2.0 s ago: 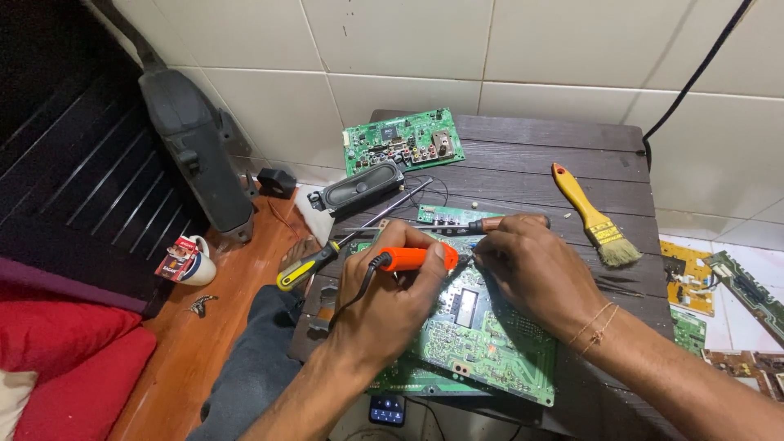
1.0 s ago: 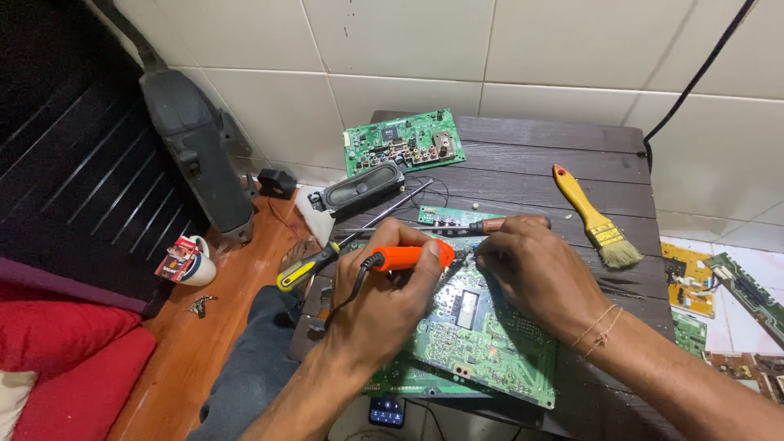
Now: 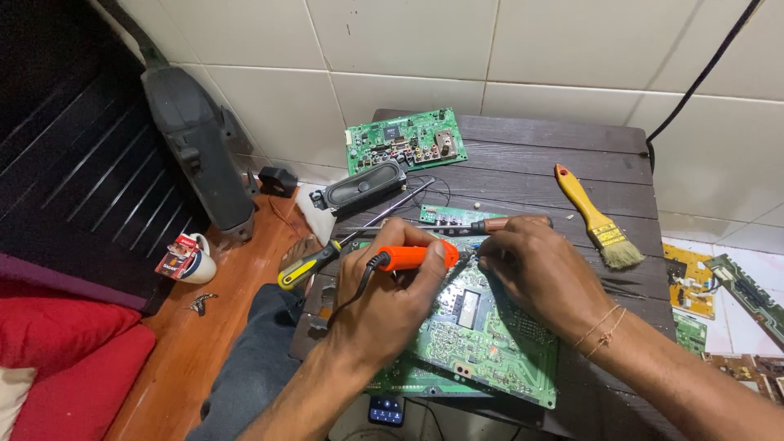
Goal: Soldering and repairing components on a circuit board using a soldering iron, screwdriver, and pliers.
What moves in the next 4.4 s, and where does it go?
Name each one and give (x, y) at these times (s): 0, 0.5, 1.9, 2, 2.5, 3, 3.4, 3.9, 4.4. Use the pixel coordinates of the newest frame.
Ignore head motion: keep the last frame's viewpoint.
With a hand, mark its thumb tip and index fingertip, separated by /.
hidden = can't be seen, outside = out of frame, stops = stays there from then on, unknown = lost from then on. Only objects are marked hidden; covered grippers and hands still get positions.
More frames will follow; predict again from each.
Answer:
orange soldering iron: (420, 257) (424, 258) (404, 246) (403, 246) (360, 244) (333, 249) (335, 251) (325, 251) (306, 253)
left hand: (435, 250)/(432, 256) (438, 253)/(434, 257) (415, 238)/(413, 247) (412, 239)/(410, 247) (370, 231)/(372, 244) (342, 238)/(347, 246) (344, 242)/(346, 249) (336, 238)/(336, 249) (316, 238)/(314, 261)
right hand: (489, 266)/(490, 259) (490, 264)/(489, 258) (529, 263)/(527, 266) (530, 263)/(525, 266) (515, 292)/(509, 289) (510, 269)/(500, 264) (505, 267)/(496, 261) (469, 270)/(466, 261) (457, 270)/(448, 253)

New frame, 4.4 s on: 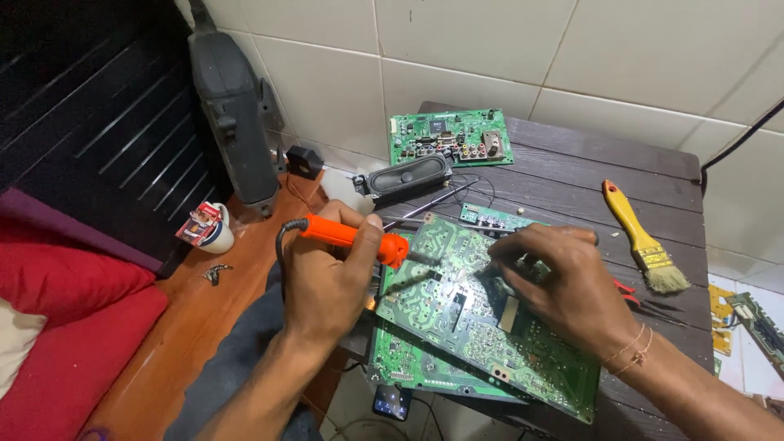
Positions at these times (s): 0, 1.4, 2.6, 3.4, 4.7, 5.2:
orange soldering iron: (361, 240) (367, 239) (377, 239) (385, 243) stops
left hand: (375, 226)/(367, 249) (374, 222)/(367, 247) (385, 220)/(379, 242) (395, 227)/(387, 248) stops
right hand: (499, 278)/(493, 260) (479, 288)/(471, 272) (485, 292)/(476, 271) (481, 292)/(474, 273) (480, 291)/(473, 273) (473, 283)/(462, 264)

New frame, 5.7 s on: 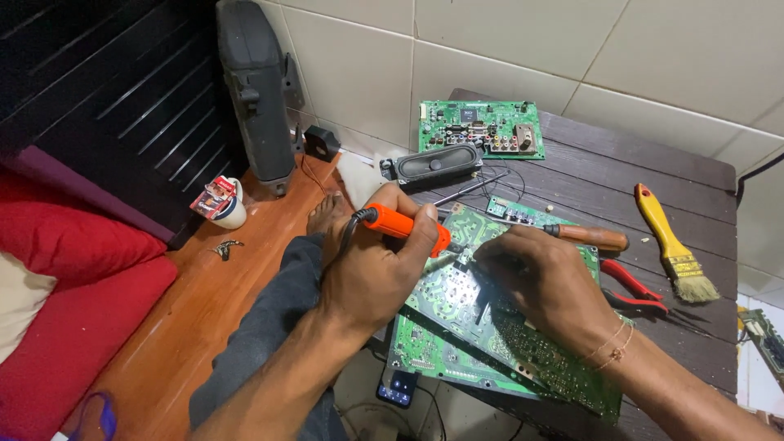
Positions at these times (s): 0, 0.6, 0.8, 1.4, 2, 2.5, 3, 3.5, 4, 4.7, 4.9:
right hand: (494, 277)/(484, 264) (488, 267)/(484, 257) (483, 264)/(482, 257) (492, 270)/(489, 257) (482, 266)/(482, 261) stops

